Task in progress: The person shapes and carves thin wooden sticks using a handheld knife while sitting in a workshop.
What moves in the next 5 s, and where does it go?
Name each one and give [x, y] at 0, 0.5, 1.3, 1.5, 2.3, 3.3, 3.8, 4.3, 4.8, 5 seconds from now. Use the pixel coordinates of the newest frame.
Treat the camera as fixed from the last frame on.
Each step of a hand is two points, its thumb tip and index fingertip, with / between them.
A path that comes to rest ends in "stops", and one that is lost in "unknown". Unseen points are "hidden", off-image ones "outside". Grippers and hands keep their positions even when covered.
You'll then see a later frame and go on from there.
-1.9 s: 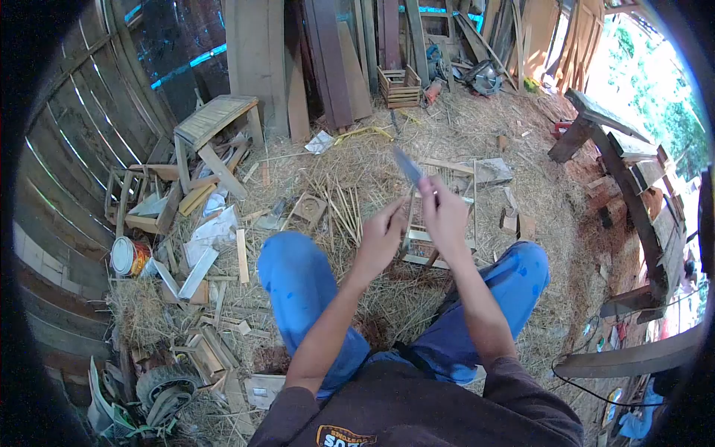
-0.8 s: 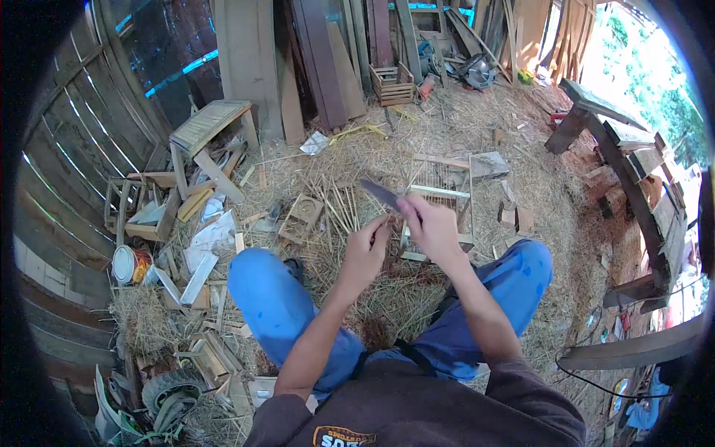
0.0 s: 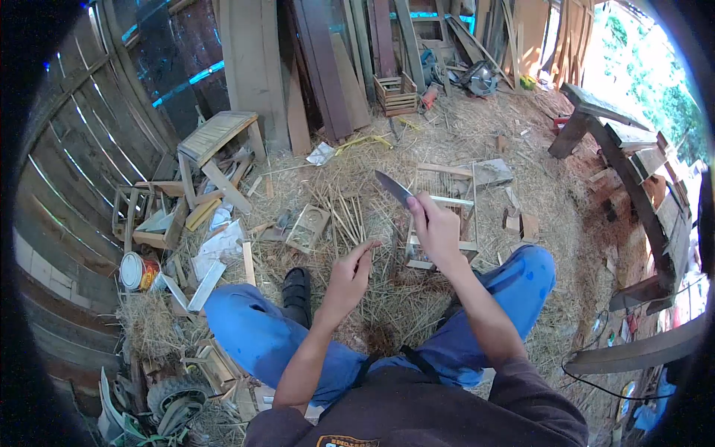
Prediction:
knife with steel blade: [404, 197] [381, 226] [381, 218] [396, 202] [379, 231] [383, 219] [397, 203] [386, 197] [388, 220] [406, 190]
right hand: [410, 208]/[412, 208] [394, 230]/[392, 227] [385, 225]/[394, 223] [394, 215]/[403, 214] [384, 233]/[395, 232] [389, 223]/[396, 230] [400, 213]/[397, 211] [394, 203]/[397, 212] [397, 220]/[399, 225] [408, 197]/[411, 204]

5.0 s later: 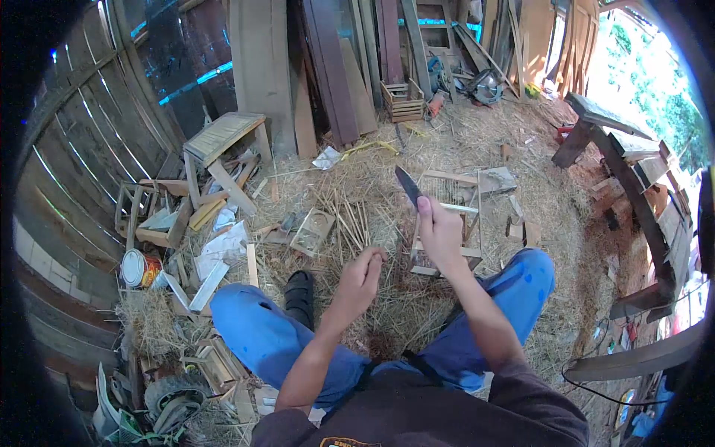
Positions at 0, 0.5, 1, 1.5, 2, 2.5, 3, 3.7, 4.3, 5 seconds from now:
knife with steel blade: [416, 196] [396, 222] [413, 202] [394, 218] [398, 224] [412, 196] [391, 229] [405, 200] [406, 199] [388, 225]
right hand: [418, 202]/[420, 210] [402, 225]/[408, 231] [419, 208]/[417, 213] [404, 217]/[407, 222] [411, 221]/[412, 228] [413, 204]/[418, 215] [402, 229]/[403, 233] [409, 204]/[404, 207] [403, 209]/[407, 216] [395, 228]/[399, 234]

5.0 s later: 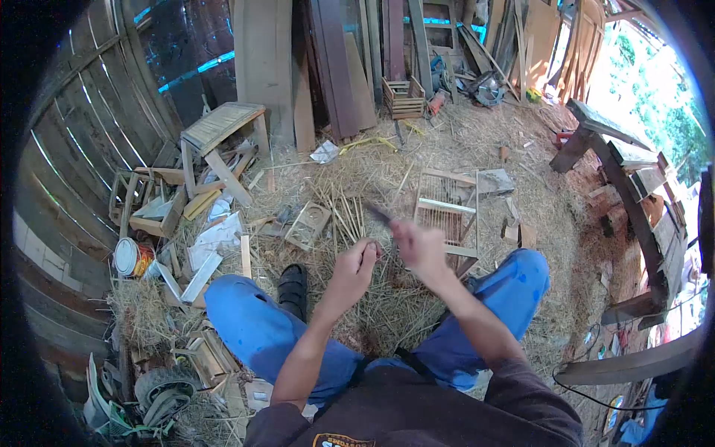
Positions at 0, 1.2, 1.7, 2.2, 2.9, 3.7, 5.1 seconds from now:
knife with steel blade: [388, 221] [452, 186] [427, 213] [400, 226] [372, 242] [420, 190] [378, 239]
thin wooden stick: [377, 227] [401, 230] [396, 231] [377, 245] [366, 237] [375, 245] [367, 257]
left hand: [375, 247]/[379, 251] [383, 260]/[392, 236] [381, 258]/[388, 230] [380, 250]/[389, 246] [369, 244]/[374, 253] [381, 255]/[388, 260] [368, 247]/[370, 229]
right hand: [396, 225]/[398, 230] [457, 189]/[456, 204] [409, 218]/[412, 214] [385, 241]/[383, 238] [378, 248]/[373, 227] [425, 202]/[423, 188] [384, 247]/[383, 226]

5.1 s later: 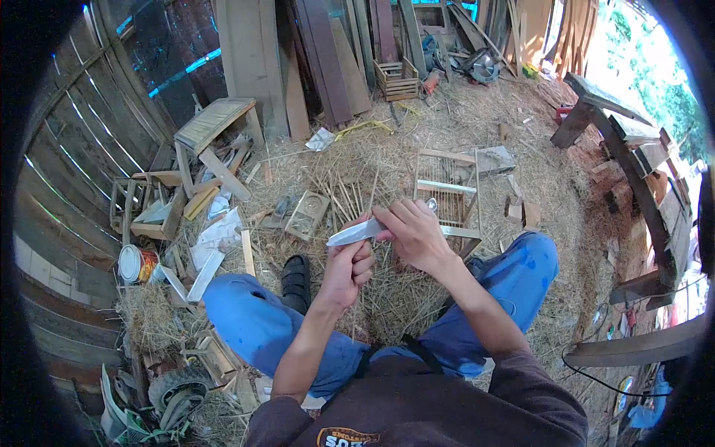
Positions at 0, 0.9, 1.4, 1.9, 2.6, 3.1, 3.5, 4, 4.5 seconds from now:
knife with steel blade: [372, 227] [369, 209] [365, 229] [440, 152] [361, 240] [365, 236] [457, 151] [376, 209] [370, 223]
left hand: [362, 235]/[364, 216] [359, 230]/[360, 210] [357, 239]/[359, 217] [375, 251]/[382, 230] [358, 239]/[360, 218] [363, 240]/[366, 217] [368, 243]/[372, 224] [356, 231]/[361, 214] [355, 229]/[357, 214]
right hand: [379, 235]/[376, 213] [383, 227]/[380, 204] [384, 237]/[382, 226] [447, 166]/[448, 162] [373, 246]/[373, 234] [378, 245]/[381, 231] [454, 166]/[462, 163] [384, 213]/[385, 214] [380, 222]/[377, 235]

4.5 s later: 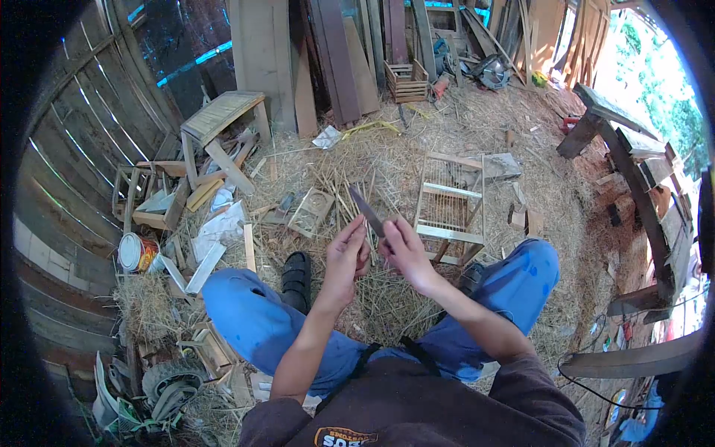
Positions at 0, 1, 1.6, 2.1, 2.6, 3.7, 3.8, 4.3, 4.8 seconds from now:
knife with steel blade: [377, 223] [395, 205] [392, 197] [381, 212] [374, 228] [375, 229] [383, 213] [376, 228] [381, 228]
left hand: [362, 229]/[364, 213] [373, 241]/[378, 224] [368, 237]/[373, 219] [367, 231]/[377, 229] [368, 239]/[375, 241] [370, 236]/[374, 225] stops
right hand: [387, 223]/[383, 236] [406, 216]/[412, 199] [399, 210]/[405, 195] [390, 223]/[395, 205] [381, 236]/[386, 216] [382, 239]/[385, 217] [388, 222]/[395, 203] [386, 227]/[392, 210] [387, 227]/[398, 208]

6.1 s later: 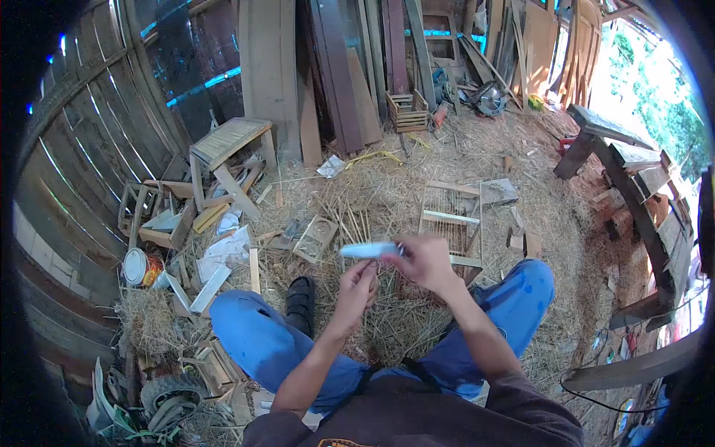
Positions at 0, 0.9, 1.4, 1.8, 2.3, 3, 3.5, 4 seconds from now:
knife with steel blade: [383, 249] [378, 262] [385, 245] [379, 259] [398, 229] [398, 227] [384, 255] [386, 253]
right hand: [390, 250]/[401, 236] [383, 263]/[393, 249] [387, 253]/[399, 240] [385, 268]/[392, 251] [397, 240]/[411, 230] [393, 242]/[403, 231] [384, 261]/[397, 249] [387, 262]/[402, 250]

